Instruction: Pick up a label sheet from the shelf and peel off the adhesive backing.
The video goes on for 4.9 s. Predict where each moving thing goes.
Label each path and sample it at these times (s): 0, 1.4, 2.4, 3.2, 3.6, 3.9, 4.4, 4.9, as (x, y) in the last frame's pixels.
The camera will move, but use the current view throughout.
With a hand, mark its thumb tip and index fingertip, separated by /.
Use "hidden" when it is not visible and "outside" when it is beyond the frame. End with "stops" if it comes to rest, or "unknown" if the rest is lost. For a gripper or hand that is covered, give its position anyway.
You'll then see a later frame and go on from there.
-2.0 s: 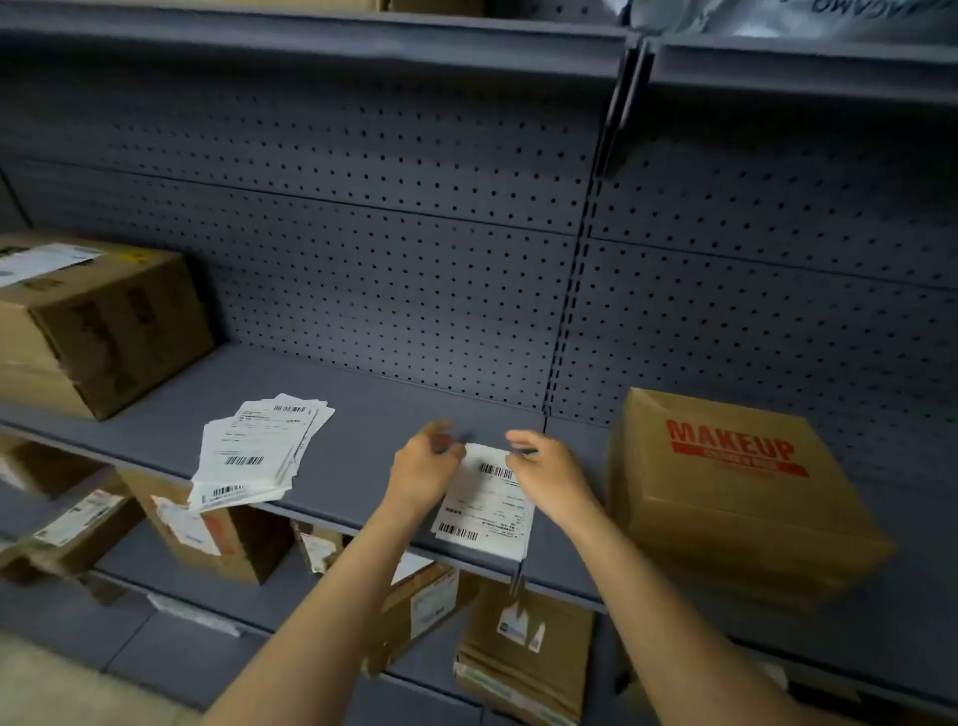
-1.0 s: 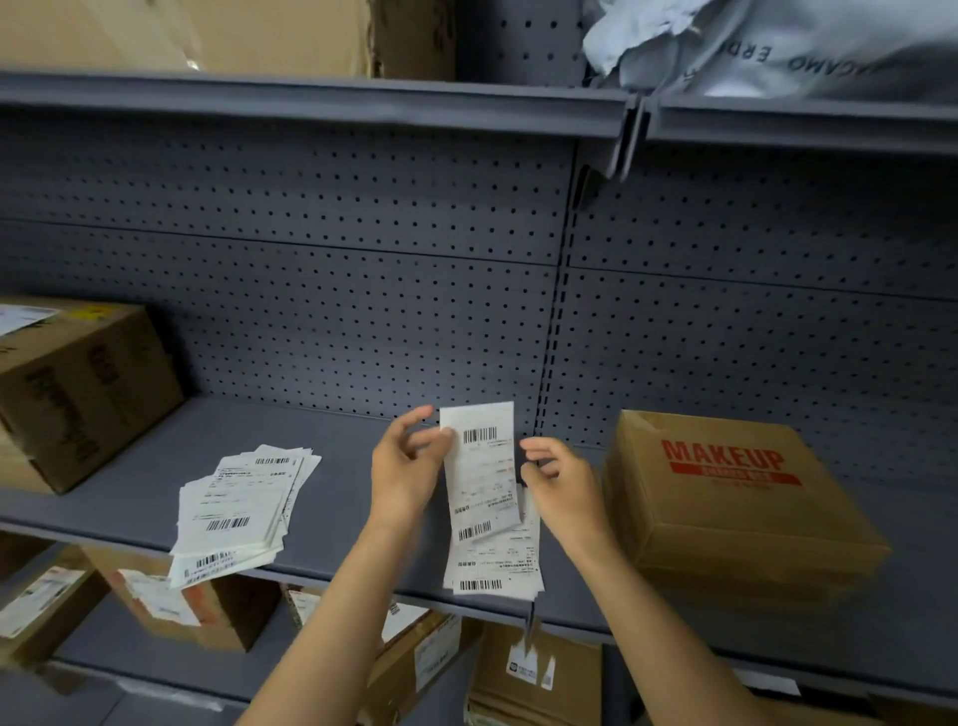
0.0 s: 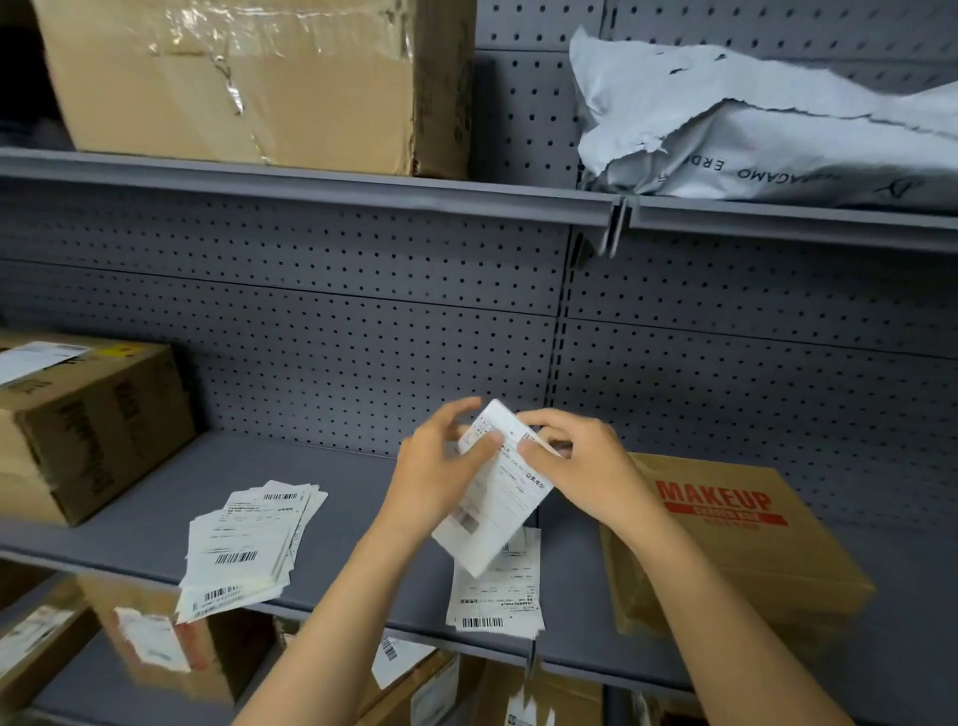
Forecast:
white printed shipping label: (493, 488) (528, 445) (537, 507) (541, 501) (526, 485) (526, 438) (493, 405) (472, 386)
translucent backing paper: hidden hidden hidden hidden hidden (562, 434) (561, 409) (583, 411)
left hand: (499, 429)/(483, 393) (535, 440)/(544, 430) (542, 443)/(557, 449) (537, 430)/(550, 460) (513, 420)/(522, 455) (471, 405)/(486, 432) (427, 385)/(446, 407) (394, 376)/(410, 403)
right hand: (526, 441)/(510, 425) (553, 433)/(538, 441) (554, 444)/(543, 452) (553, 437)/(544, 450) (545, 447)/(538, 449) (573, 438)/(566, 452) (606, 429)/(593, 440) (656, 419)/(636, 425)

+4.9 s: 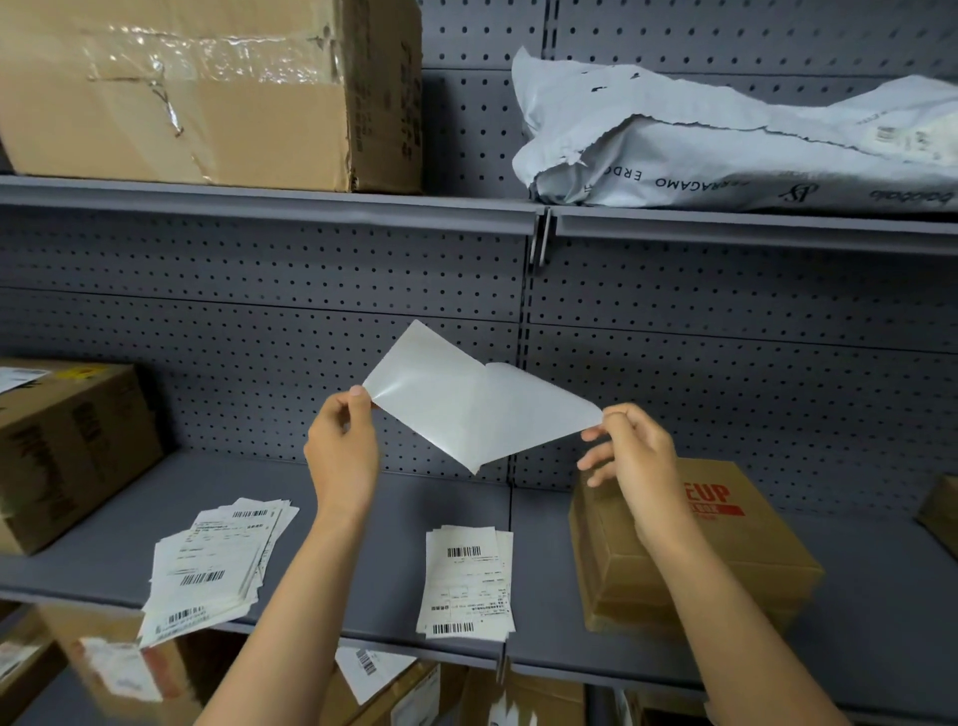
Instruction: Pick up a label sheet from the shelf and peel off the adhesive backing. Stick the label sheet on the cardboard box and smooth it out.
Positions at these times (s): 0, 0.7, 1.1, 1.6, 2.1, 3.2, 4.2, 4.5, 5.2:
white printed shipping label: (430, 392) (346, 450) (361, 467) (377, 486) (395, 471) (489, 439) (716, 481) (708, 493) (706, 498)
translucent backing paper: (531, 412) (623, 457) (565, 525) (448, 552) stops
left hand: (353, 386)/(371, 412) (294, 400)/(320, 424) (331, 436)/(344, 476) (350, 447)/(366, 479) (364, 424)/(380, 455) (454, 421)/(456, 426) (653, 454)/(646, 475) (652, 465)/(638, 487) (661, 478)/(636, 493)
right hand: (610, 417)/(592, 424) (679, 399)/(662, 397) (565, 448)/(553, 472) (483, 544)/(493, 551) (403, 472)/(422, 482) (542, 427)/(542, 435) (728, 451)/(735, 468) (721, 470)/(718, 486) (715, 481)/(719, 491)

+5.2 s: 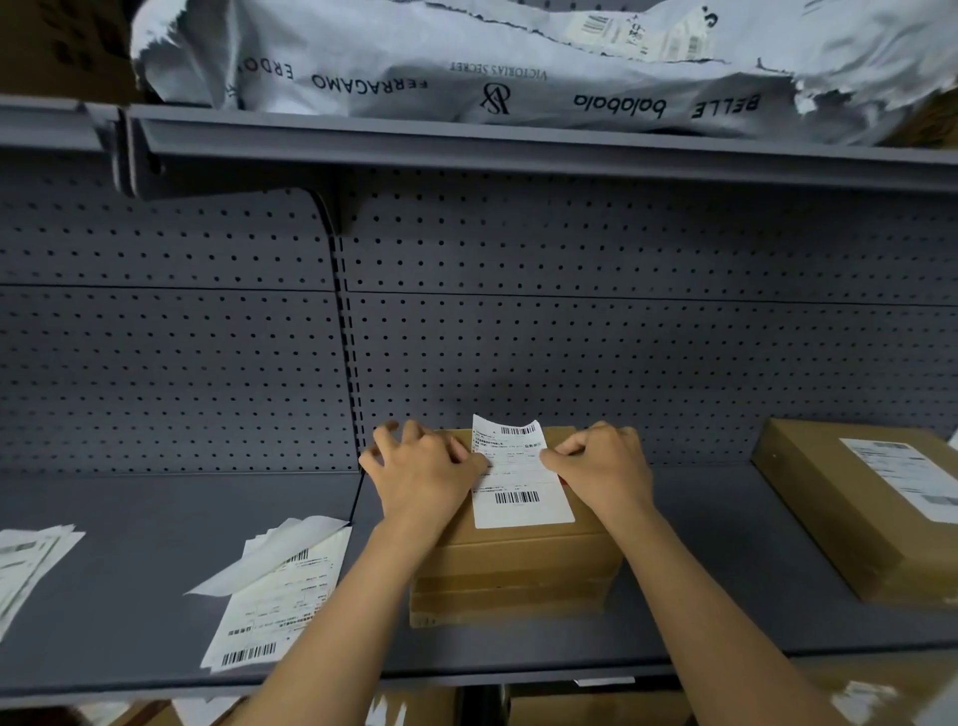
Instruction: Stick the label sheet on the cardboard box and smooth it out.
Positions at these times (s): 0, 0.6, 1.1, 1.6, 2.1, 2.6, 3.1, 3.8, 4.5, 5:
left hand: (489, 453)/(465, 472) (497, 451)/(505, 427) (471, 448)/(476, 427) (501, 458)/(511, 428) (480, 462)/(488, 447) (494, 472)/(504, 458) (493, 465)/(501, 455) (476, 487)/(482, 474) (468, 502)/(476, 483) (500, 521)/(511, 501)
right hand: (545, 450)/(550, 460) (506, 448)/(498, 427) (533, 446)/(524, 432) (510, 460)/(501, 456) (542, 456)/(531, 445) (515, 461)/(511, 474) (529, 454)/(520, 458) (555, 462)/(541, 477) (561, 486)/(545, 491) (529, 499)/(509, 510)

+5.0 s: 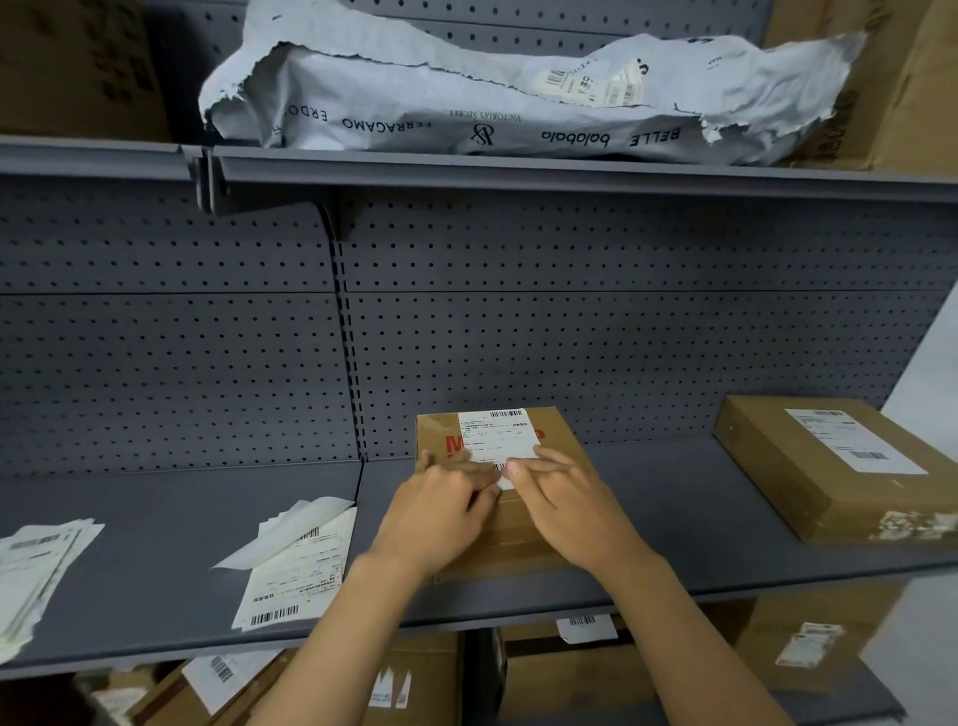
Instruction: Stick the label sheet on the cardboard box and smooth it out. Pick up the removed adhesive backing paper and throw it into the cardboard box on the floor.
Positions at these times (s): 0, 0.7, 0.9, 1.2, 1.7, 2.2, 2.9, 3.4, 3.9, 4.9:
translucent backing paper: (284, 534) (284, 534) (284, 534) (284, 534) (284, 534) (265, 538) (233, 499) outside outside hidden
left hand: (494, 484)/(502, 469) (489, 490)/(501, 470) (476, 497)/(485, 475) (442, 493)/(454, 473) (274, 494)/(290, 477) (221, 559)/(211, 567) (201, 518)/(192, 538) outside outside unknown
right hand: (518, 461)/(501, 476) (506, 476)/(487, 482) (524, 470)/(508, 486) (553, 461)/(535, 484) (385, 450)/(375, 447) (318, 487)/(316, 485) (293, 475)/(292, 485) (49, 469)/(38, 474) outside outside

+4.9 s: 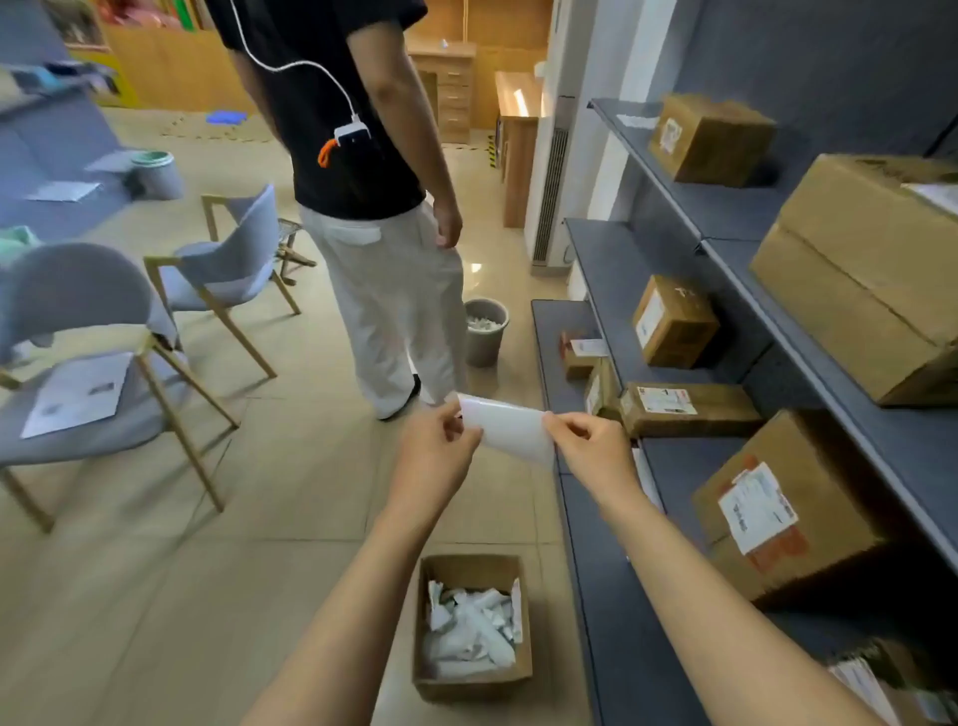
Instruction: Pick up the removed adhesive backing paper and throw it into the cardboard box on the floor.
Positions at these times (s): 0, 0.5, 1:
translucent backing paper: (504, 427) (463, 513) (471, 582)
left hand: (476, 429)/(476, 427) (439, 499)/(431, 490) (450, 576)/(450, 577)
right hand: (550, 416)/(541, 424) (494, 496)/(493, 507) (492, 579)/(494, 587)

